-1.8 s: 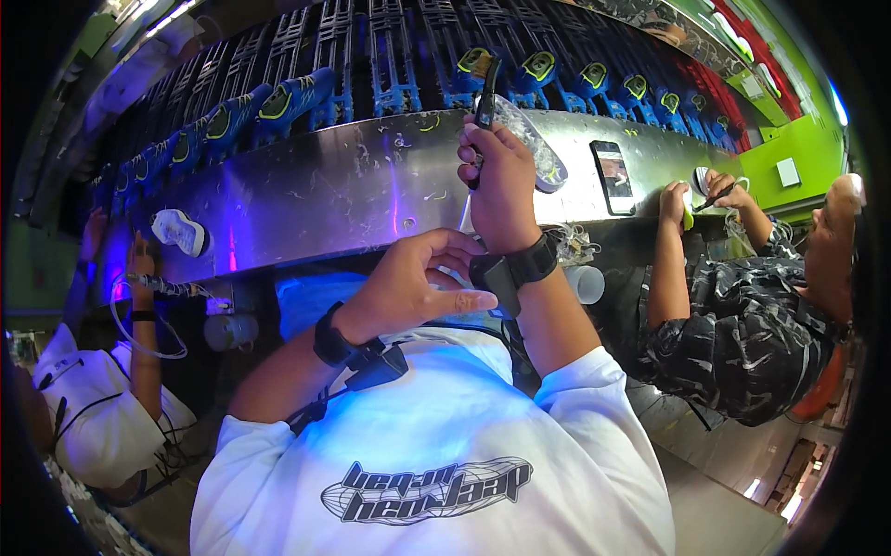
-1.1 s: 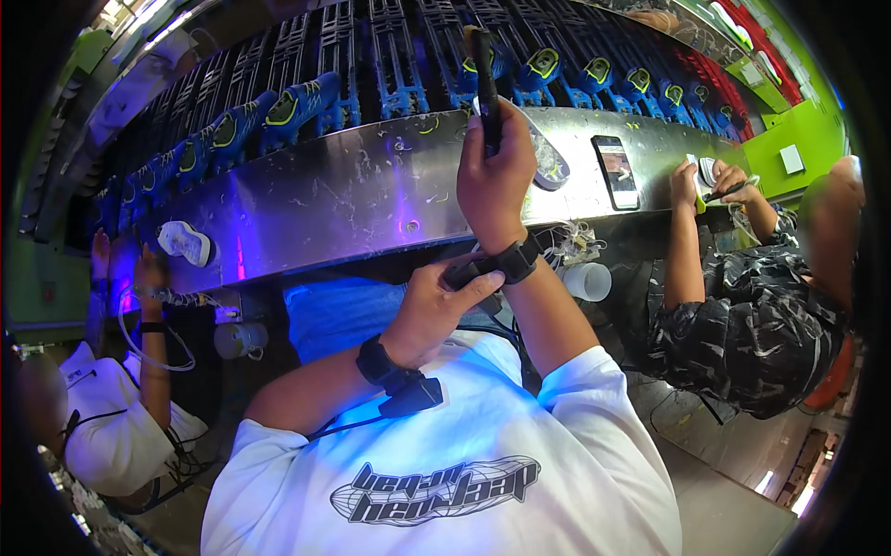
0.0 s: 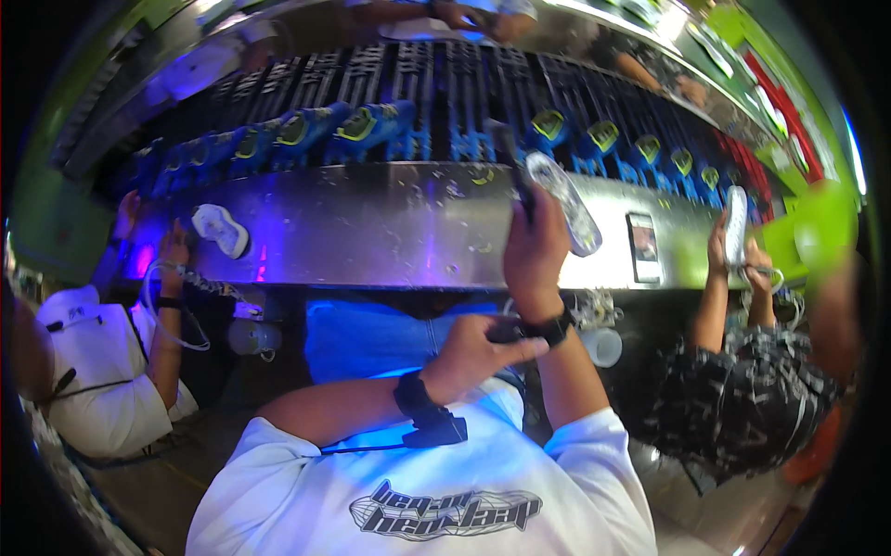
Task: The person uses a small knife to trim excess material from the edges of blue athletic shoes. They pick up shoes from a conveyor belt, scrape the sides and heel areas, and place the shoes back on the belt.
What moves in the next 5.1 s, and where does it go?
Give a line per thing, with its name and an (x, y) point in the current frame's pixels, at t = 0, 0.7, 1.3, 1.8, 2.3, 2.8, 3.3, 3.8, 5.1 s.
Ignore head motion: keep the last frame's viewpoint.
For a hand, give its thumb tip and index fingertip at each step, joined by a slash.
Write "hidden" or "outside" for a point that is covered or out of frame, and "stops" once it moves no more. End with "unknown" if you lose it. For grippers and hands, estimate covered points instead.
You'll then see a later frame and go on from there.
black-handled brush-like trimming tool: (518, 174) (531, 221) (489, 216) (428, 243) (391, 267) (386, 270) (455, 231) (494, 237) (521, 207)
blue athletic shoe: (310, 126) (319, 120) (327, 121) (282, 198) (310, 286) (314, 296) (294, 135) (352, 118) (265, 141)
blue athletic shoe: (373, 124) (373, 124) (373, 124) (373, 124) (373, 124) (373, 124) (373, 124) (373, 124) (304, 197)
left hand: (538, 350)/(535, 330) (328, 146)/(321, 133) (327, 133)/(309, 120) (286, 213)/(273, 182) (336, 310)/(313, 276) (334, 316)/(311, 285) (304, 142)/(279, 112) (346, 130)/(345, 105) (292, 196)/(304, 171)
right hand: (517, 207)/(528, 181) (535, 250)/(527, 247) (502, 235)/(494, 247) (447, 258)/(432, 261) (408, 282)/(407, 290) (398, 277)/(391, 283) (469, 245)/(453, 251) (506, 253)/(490, 255) (535, 225)/(521, 227)

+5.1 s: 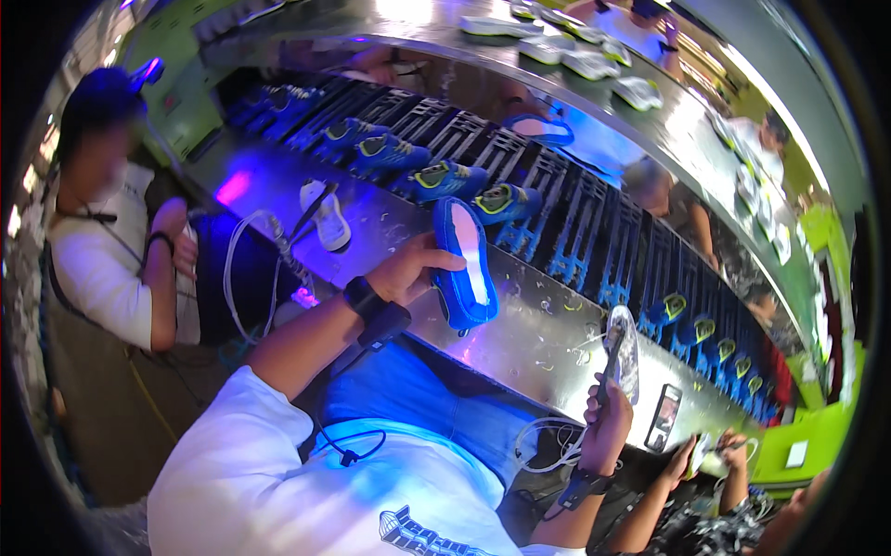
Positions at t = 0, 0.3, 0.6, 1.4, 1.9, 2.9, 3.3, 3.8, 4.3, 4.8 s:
black-handled brush-like trimming tool: (611, 361) (609, 360) (600, 364) (573, 363) (493, 345) (457, 331) (448, 336) (435, 356) (442, 360) (457, 363)
blue athletic shoe: (464, 263) (427, 258) (398, 252) (430, 291) (409, 333) (400, 342) (397, 343) (399, 341) (405, 338) (428, 329)
left hand: (460, 260)/(473, 239) (417, 265)/(426, 238) (395, 239)/(393, 227) (444, 313)/(440, 267) (416, 353)/(421, 306) (399, 359)/(405, 338) (400, 361)/(400, 336) (402, 359)/(403, 327) (407, 357)/(416, 318) (420, 341)/(436, 291)
right hand: (614, 381)/(602, 376) (614, 377)/(601, 372) (606, 374)/(590, 369) (575, 377)/(576, 387) (505, 360)/(489, 360) (464, 349)/(463, 349) (455, 356)/(456, 352) (446, 378)/(440, 379) (452, 384)/(452, 377) (465, 386)/(469, 375)

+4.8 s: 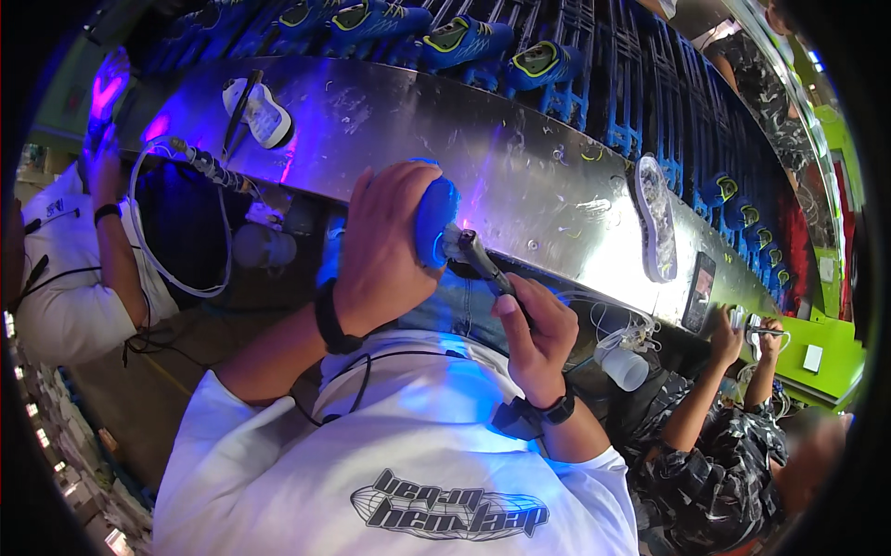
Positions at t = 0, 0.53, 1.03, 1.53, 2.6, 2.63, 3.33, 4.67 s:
black-handled brush-like trimming tool: (486, 265) (513, 213) (493, 199) (490, 183) (497, 195) (498, 196) (521, 196) (505, 224)
blue athletic shoe: (436, 221) (453, 181) (438, 155) (437, 145) (408, 148) (410, 158) (441, 216) (423, 161)
left hand: (429, 240)/(441, 171) (436, 206)/(460, 141) (432, 189)/(448, 126) (435, 184)/(446, 122) (415, 179)/(403, 89) (418, 186)/(405, 94) (441, 247)/(441, 141) (421, 160)/(420, 96)
right hand: (503, 298)/(504, 278) (540, 237)/(539, 214) (506, 220)/(504, 201) (502, 208)/(501, 188) (512, 229)/(499, 225) (516, 229)/(501, 224) (541, 237)/(536, 224) (530, 258)/(530, 239)

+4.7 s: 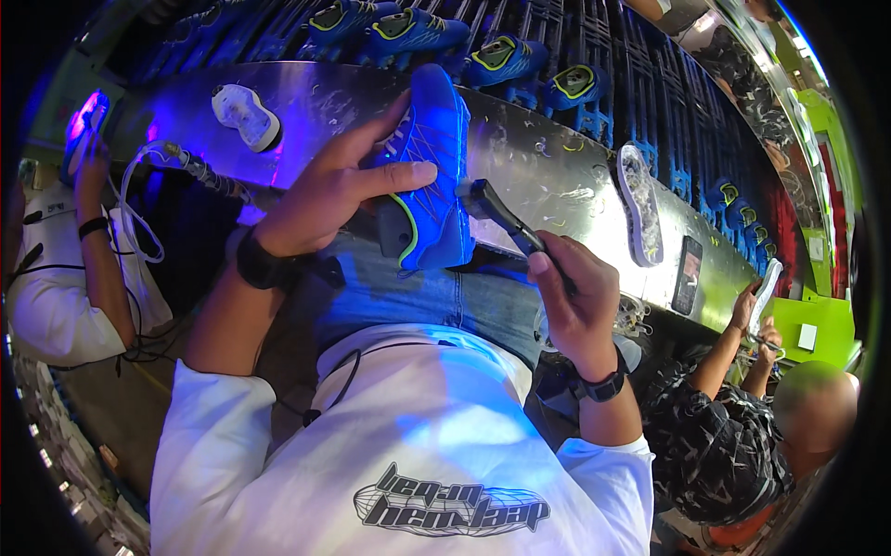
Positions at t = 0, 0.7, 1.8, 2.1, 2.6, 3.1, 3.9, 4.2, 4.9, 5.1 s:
black-handled brush-like trimming tool: (510, 225) (518, 234) (522, 169) (525, 176) (529, 191) (518, 206) (641, 243) (637, 252) (637, 224) (631, 223)
blue athletic shoe: (430, 167) (418, 155) (435, 174) (431, 179) (421, 178) (436, 209) (659, 112) (675, 138) (669, 141) (669, 141)
blue athletic shoe: (504, 60) (504, 60) (504, 60) (504, 60) (504, 60) (504, 60) (504, 60) (504, 60) (620, 80) (614, 54)
left hand: (431, 167)/(424, 100) (407, 133)/(415, 105) (392, 144)/(435, 192) (388, 156)/(436, 204) (395, 176)/(433, 206) (411, 198)/(442, 197) (643, 119)/(646, 84) (656, 150)/(662, 130) (542, 83)/(524, 62) (516, 46)/(514, 50)
right hand: (535, 257)/(534, 239) (547, 264)/(548, 242) (574, 197)/(574, 163) (571, 201)/(572, 166) (556, 209)/(556, 178) (543, 219)/(537, 209) (630, 277)/(630, 258) (627, 282)/(627, 266) (631, 260)/(628, 240) (624, 263)/(621, 243)

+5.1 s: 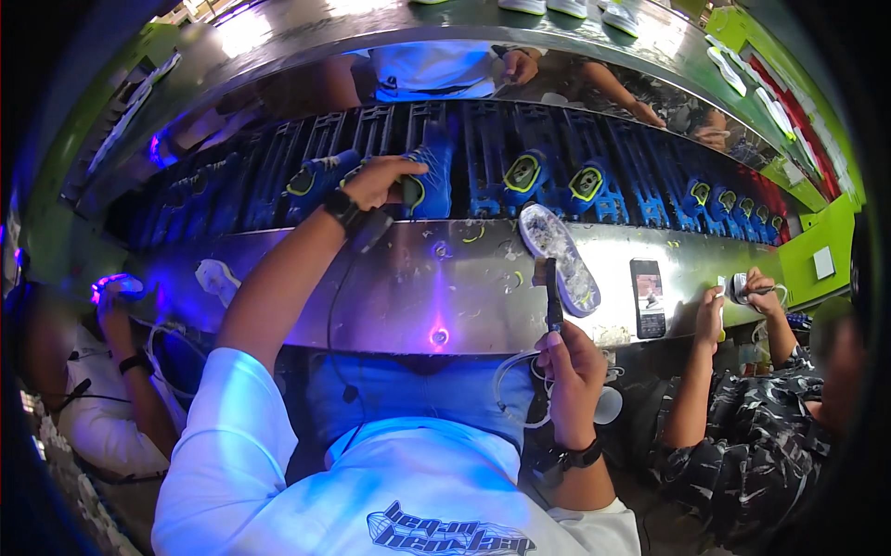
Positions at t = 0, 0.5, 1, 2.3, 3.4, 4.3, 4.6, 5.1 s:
black-handled brush-like trimming tool: (553, 296) (427, 319) (376, 328) (376, 376) (369, 322) (345, 314) (351, 323) (359, 310)
blue athletic shoe: (430, 174) (315, 297) (327, 372) (339, 354) (342, 318) (309, 296) (304, 287) (302, 301)
left hand: (418, 166)/(423, 167) (330, 331)/(306, 281) (336, 383)/(315, 360) (330, 360)/(311, 320) (322, 338)/(311, 293) (305, 320)/(297, 278) (302, 318)/(295, 275) (302, 329)/(276, 262)
right hand: (553, 337)/(551, 317) (442, 341)/(444, 335) (390, 343)/(394, 336) (391, 398)/(393, 383) (387, 344)/(391, 326) (355, 329)/(355, 315) (361, 336)/(362, 324) (374, 332)/(371, 328)

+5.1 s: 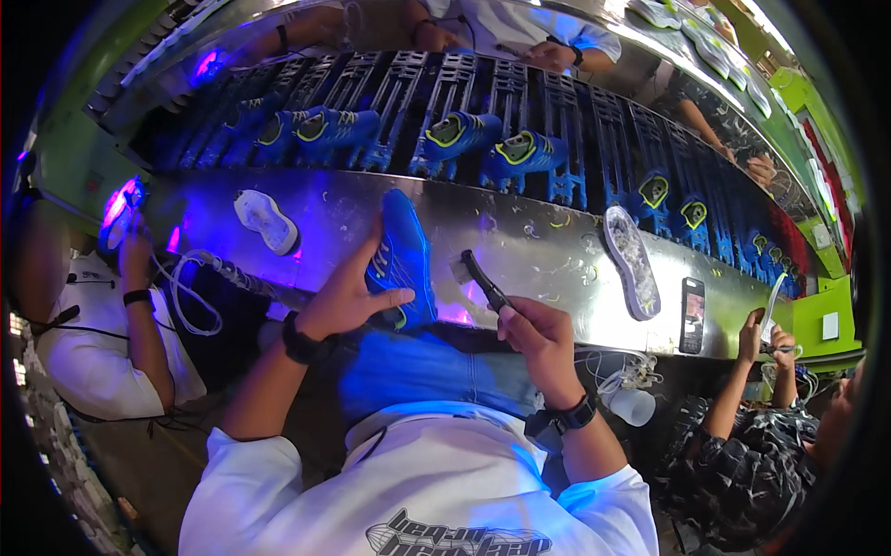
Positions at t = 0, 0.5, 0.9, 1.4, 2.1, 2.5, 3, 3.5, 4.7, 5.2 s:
black-handled brush-like trimming tool: (486, 285) (513, 278) (499, 287) (492, 290) (477, 280) (466, 289) (462, 277) (454, 284) (445, 287) (439, 289)
blue athletic shoe: (404, 260) (445, 302) (435, 297) (424, 289) (407, 282) (398, 281) (397, 277) (389, 275) (375, 260) (373, 254)
left hand: (410, 296)/(386, 211) (441, 361)/(434, 250) (438, 352)/(422, 240) (428, 332)/(415, 233) (412, 315)/(401, 223) (400, 308)/(394, 224) (397, 307)/(397, 227) (388, 296)/(391, 222) (369, 270)/(383, 216) (365, 265)/(378, 212)
right hand: (504, 311)/(493, 305) (539, 311)/(528, 297) (523, 315)/(520, 301) (512, 319)/(514, 302) (497, 309)/(502, 289) (486, 318)/(489, 299) (484, 307)/(489, 289) (476, 313)/(479, 294) (468, 310)/(472, 293) (459, 312)/(463, 298)

